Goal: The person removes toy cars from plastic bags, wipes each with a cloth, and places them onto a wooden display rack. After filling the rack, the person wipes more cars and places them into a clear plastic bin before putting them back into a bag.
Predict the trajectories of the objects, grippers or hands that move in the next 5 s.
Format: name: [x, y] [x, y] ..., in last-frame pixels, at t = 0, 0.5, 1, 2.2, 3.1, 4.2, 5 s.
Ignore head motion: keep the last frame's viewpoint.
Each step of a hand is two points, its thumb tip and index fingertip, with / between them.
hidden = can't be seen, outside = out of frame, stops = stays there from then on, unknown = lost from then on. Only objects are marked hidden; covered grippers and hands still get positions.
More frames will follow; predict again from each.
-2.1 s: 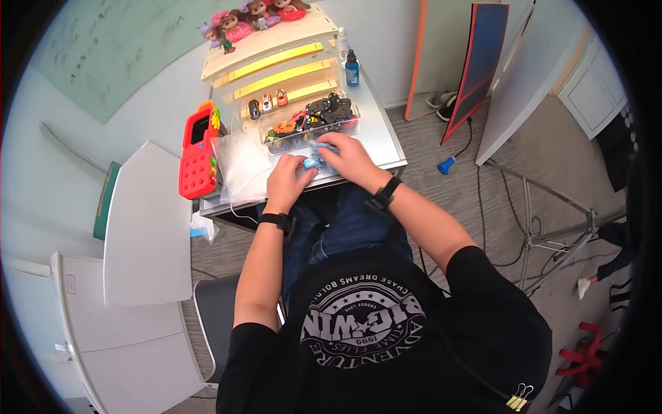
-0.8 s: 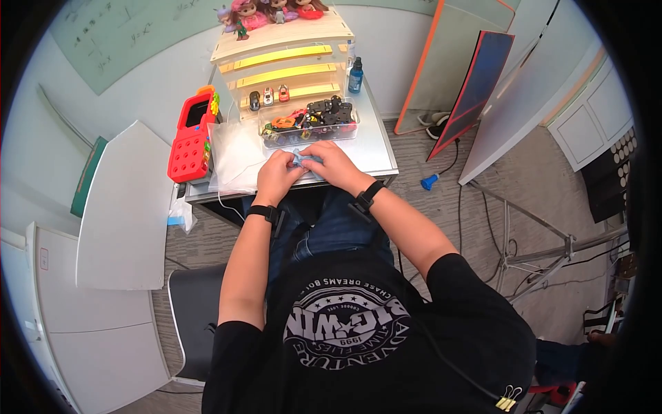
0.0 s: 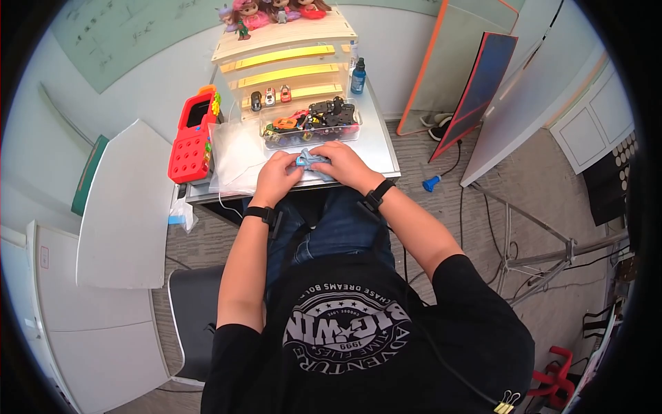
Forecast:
light blue cloth: [311, 159] [306, 156] [311, 152] [312, 155] [311, 155] [314, 146] [316, 145]
right hand: [314, 168]/[312, 154] [303, 155]/[308, 152] [307, 154]/[309, 146] [312, 151]/[311, 143] [309, 152]/[310, 140] [312, 148]/[312, 138] [313, 144]/[313, 141]

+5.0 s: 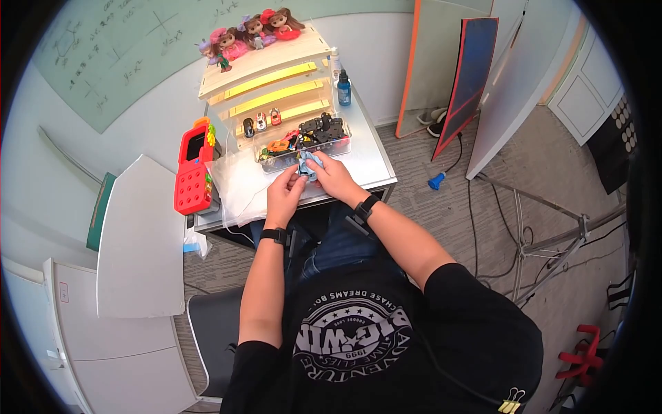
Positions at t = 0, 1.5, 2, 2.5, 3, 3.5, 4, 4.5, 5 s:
light blue cloth: [309, 164] [313, 174] [314, 172] [317, 160] [307, 169] [309, 180] [310, 176] [314, 170] [316, 167]
left hand: [303, 179]/[298, 165] [307, 186]/[303, 174] [310, 184]/[302, 178] [305, 180]/[296, 167] stops
right hand: [306, 164]/[306, 160] [308, 171]/[305, 169] [306, 171]/[306, 170] [310, 163]/[305, 150] [306, 176]/[305, 160] [304, 181]/[305, 172] [307, 175]/[308, 166] stops

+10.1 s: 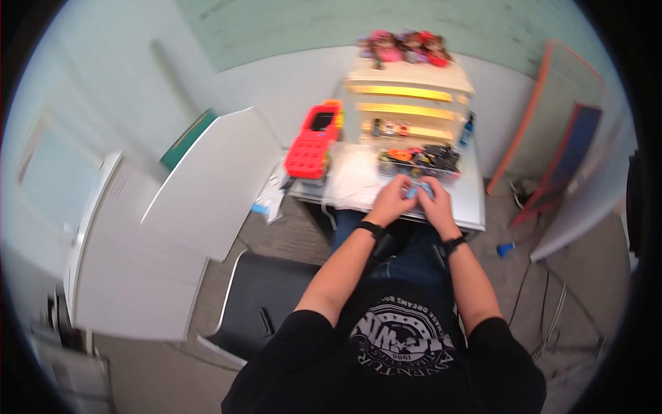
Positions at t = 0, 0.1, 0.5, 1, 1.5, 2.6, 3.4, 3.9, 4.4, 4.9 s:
blue and white toy car: [412, 191] [409, 190] [405, 159] [408, 126] hidden [416, 128] stops
orange toy car: [397, 155] [397, 155] [397, 155] [397, 155] [397, 155] hidden [405, 182] [408, 189] stops
left hand: [416, 198]/[409, 185] [415, 196]/[408, 184] [410, 161]/[405, 156] [416, 120]/[403, 122] [419, 125]/[402, 122] [420, 189]/[412, 177] [414, 186]/[404, 179] [414, 193]/[411, 181] stops

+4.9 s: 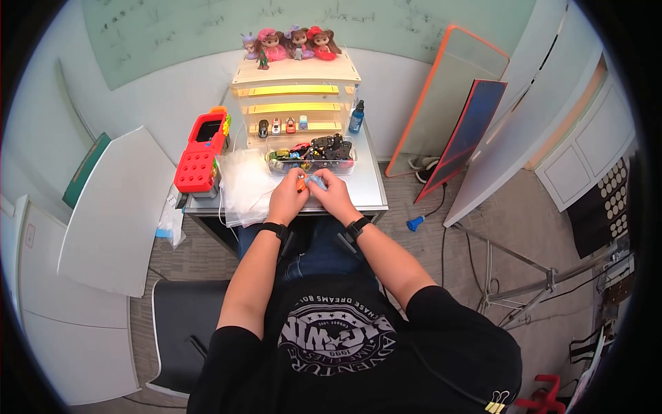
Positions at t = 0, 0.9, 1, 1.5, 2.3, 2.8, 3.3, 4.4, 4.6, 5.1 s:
light blue cloth: [317, 181] [313, 183] [317, 181] [313, 184] [332, 173] [328, 179] [325, 193] [322, 183] [322, 194] [320, 192]
left hand: [308, 188]/[302, 175] [308, 189]/[307, 168] [309, 191]/[308, 168] [307, 190]/[308, 168] [312, 191]/[307, 185] stops
right hand: [309, 183]/[312, 177] [308, 185]/[311, 179] [312, 182]/[315, 175] [308, 187]/[309, 179] [324, 173]/[325, 176] [321, 180]/[323, 176] [321, 185]/[324, 180] [318, 187]/[319, 179] [321, 194]/[322, 189] [317, 195]/[318, 187]

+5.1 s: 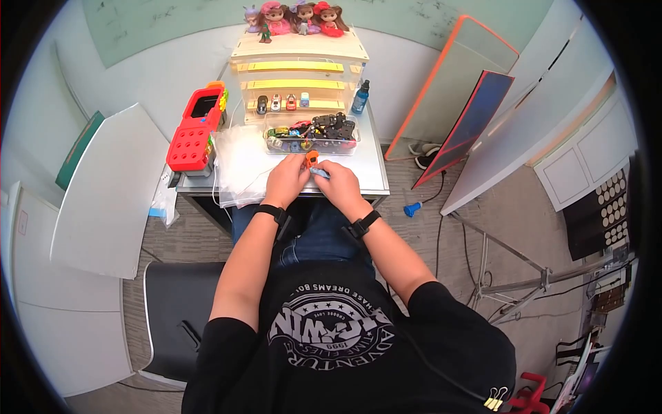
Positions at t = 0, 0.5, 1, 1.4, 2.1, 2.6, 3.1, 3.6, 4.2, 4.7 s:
light blue cloth: [320, 173] [321, 173] [325, 168] [314, 168] [316, 168] [337, 160] [333, 161] [332, 164] [336, 161] [340, 157]
right hand: [317, 176]/[318, 168] [318, 175]/[320, 166] [320, 171]/[322, 164] [311, 172]/[311, 162] [313, 171]/[312, 161] [335, 163]/[336, 155] [330, 164]/[332, 158] [329, 165]/[332, 160] [331, 162]/[332, 158] [331, 161]/[331, 155]

